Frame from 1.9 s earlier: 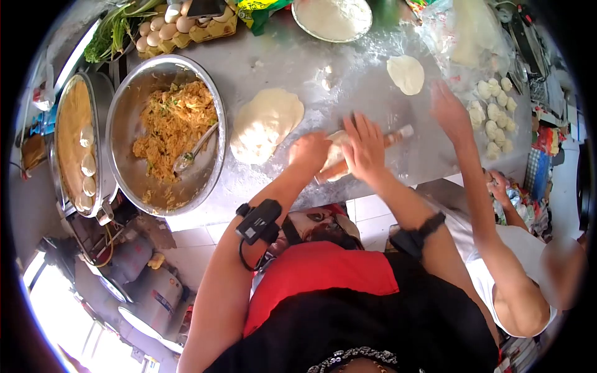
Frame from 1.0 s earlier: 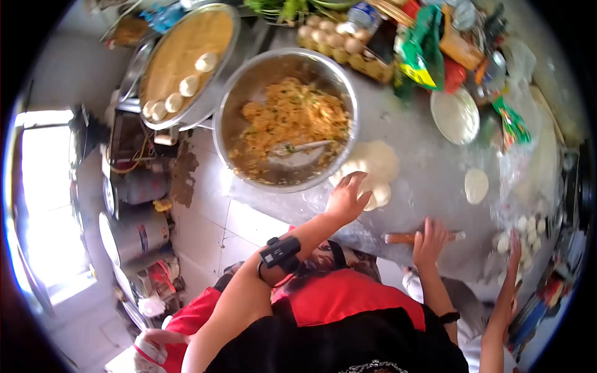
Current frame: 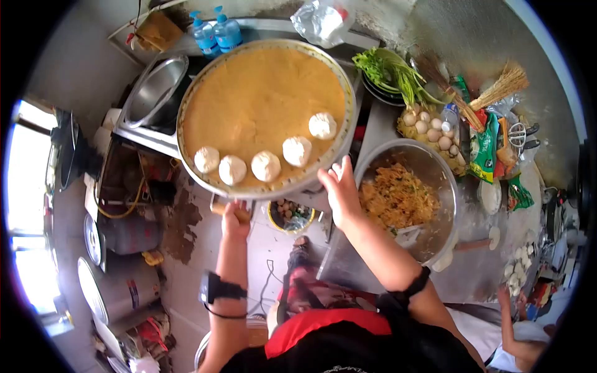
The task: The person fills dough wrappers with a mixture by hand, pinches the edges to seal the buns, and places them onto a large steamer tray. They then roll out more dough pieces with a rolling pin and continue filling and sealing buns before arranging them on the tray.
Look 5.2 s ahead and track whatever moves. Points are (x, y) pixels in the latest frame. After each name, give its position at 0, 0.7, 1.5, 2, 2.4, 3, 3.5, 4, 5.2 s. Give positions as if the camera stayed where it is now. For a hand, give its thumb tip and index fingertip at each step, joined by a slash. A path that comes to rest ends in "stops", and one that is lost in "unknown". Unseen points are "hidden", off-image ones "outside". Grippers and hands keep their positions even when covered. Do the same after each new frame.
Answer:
large round steamer tray: (266, 117) (240, 172) (402, 319) outside outside (506, 369) (533, 306) (534, 291) (528, 286)
left hand: (233, 201)/(235, 198) (200, 284)/(202, 267) (241, 352)/(250, 336) outside outside (494, 364)/(493, 363) (512, 338)/(512, 331) (513, 326)/(512, 322) (532, 301)/(535, 297)
right hand: (324, 172)/(344, 158) (322, 267)/(327, 242) outside outside outside outside (527, 333)/(529, 328) (533, 318)/(533, 311) (527, 321)/(528, 314)

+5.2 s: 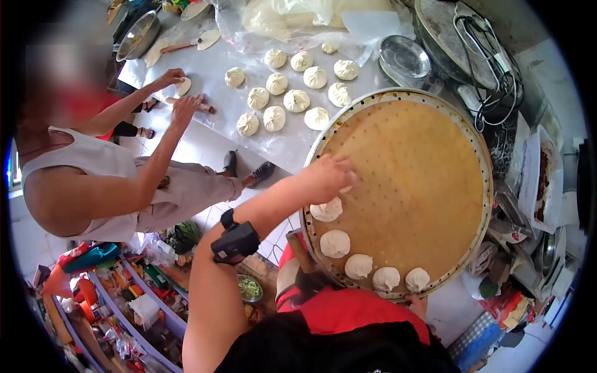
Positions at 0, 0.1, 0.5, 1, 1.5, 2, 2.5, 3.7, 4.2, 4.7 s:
pleated white bun: (342, 181) (345, 171) (337, 170) stops
pleated white bun: (317, 118) (317, 118) (322, 118) (368, 146) (364, 141) (361, 134) stops
pleated white bun: (274, 118) (274, 118) (274, 118) (274, 118) (274, 118) (274, 118) (277, 118) (392, 121) stops
pleated white bun: (297, 101) (297, 101) (297, 101) (297, 101) (297, 101) (297, 101) (297, 101) (297, 101) (300, 100) (402, 85)
left hand: (338, 189)/(355, 185) (338, 181)/(357, 175) (321, 127)/(332, 114) (360, 155)/(380, 141) (347, 183)/(349, 154) (365, 140)/(371, 117) (277, 130)/(282, 105) (300, 103)/(291, 109) (306, 108)/(291, 91) (401, 95)/(411, 74)

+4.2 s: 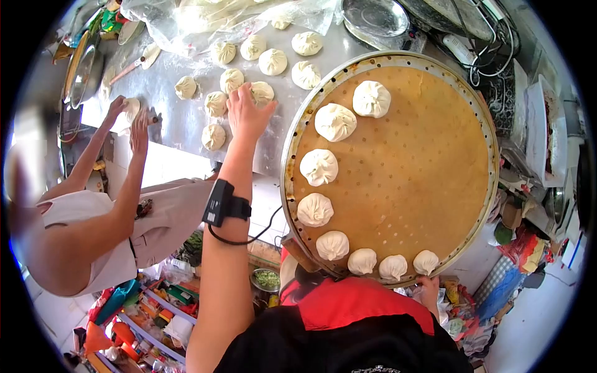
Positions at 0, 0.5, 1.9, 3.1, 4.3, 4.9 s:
large round steamer tray: (391, 169) (391, 169) (391, 169) (392, 169) (405, 173) (404, 172)
pleated white bun: (259, 94) (378, 55) (411, 85) stops
pleated white bun: (306, 75) hidden (307, 77) (449, 101) stops
pleated white bun: (307, 44) (307, 44) (307, 44) (314, 41) (483, 144) (483, 144)
left hand: (269, 102)/(247, 87) (380, 69)/(387, 39) (311, 86)/(310, 59) (330, 49)/(304, 29) (481, 147)/(489, 138) (484, 151)/(488, 136)

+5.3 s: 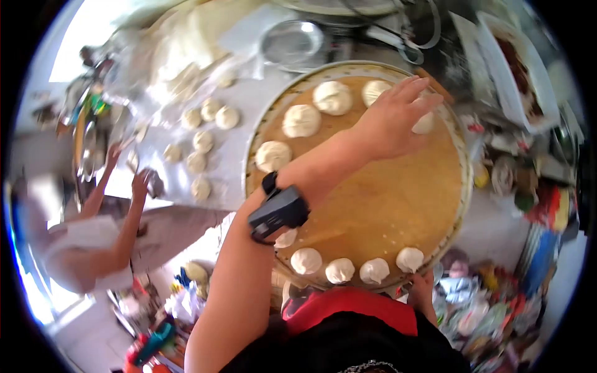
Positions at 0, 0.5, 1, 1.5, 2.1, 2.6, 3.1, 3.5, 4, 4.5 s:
large round steamer tray: (359, 175) (358, 178) (356, 182) (360, 190) (347, 190) (334, 179) stops
pleated white bun: (201, 188) (203, 186) (254, 216) (337, 231) (314, 219) stops
pleated white bun: (196, 162) (196, 162) (196, 162) (196, 162) (196, 162) (195, 163) (259, 185) (274, 175) stops
pleated white bun: (202, 141) (202, 141) (202, 141) (202, 141) (202, 141) (202, 141) (202, 141) (202, 139) (252, 132) (304, 151)
left hand: (415, 133)/(425, 97) (213, 195)/(193, 179) (259, 237)/(249, 206) (339, 259)/(345, 235) (250, 234)/(252, 224) (200, 178)/(179, 165) (243, 201)/(242, 178) (199, 139)/(186, 124) (235, 153)/(226, 122) (213, 118)/(209, 97)
right hand: (411, 276)/(419, 257) (412, 277)/(420, 258) (411, 277)/(420, 258) (410, 276)/(416, 258) (394, 282)/(404, 262) (363, 287)/(374, 269) (356, 289)/(369, 274) (356, 289)/(361, 278) (350, 287)/(357, 278) (352, 290)/(364, 275)

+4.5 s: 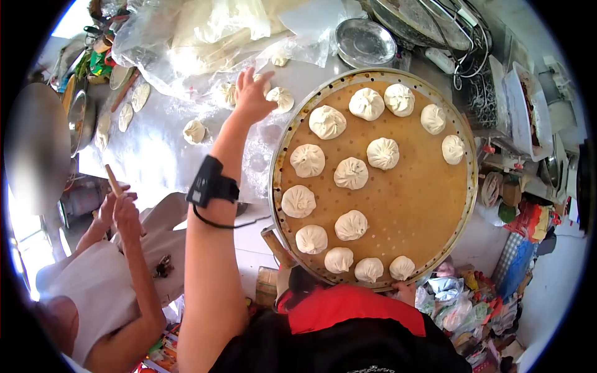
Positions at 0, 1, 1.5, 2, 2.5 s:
pleated white bun: (280, 100) (394, 196) (383, 187) stops
left hand: (270, 97)/(270, 72) (400, 218)/(413, 196) (269, 241)/(255, 233) (282, 259)/(288, 249) (282, 256)/(289, 245)
right hand: (395, 285)/(403, 271) (406, 281)/(403, 275) (428, 292)/(426, 285) (402, 212)/(395, 203) (394, 214)/(387, 205)

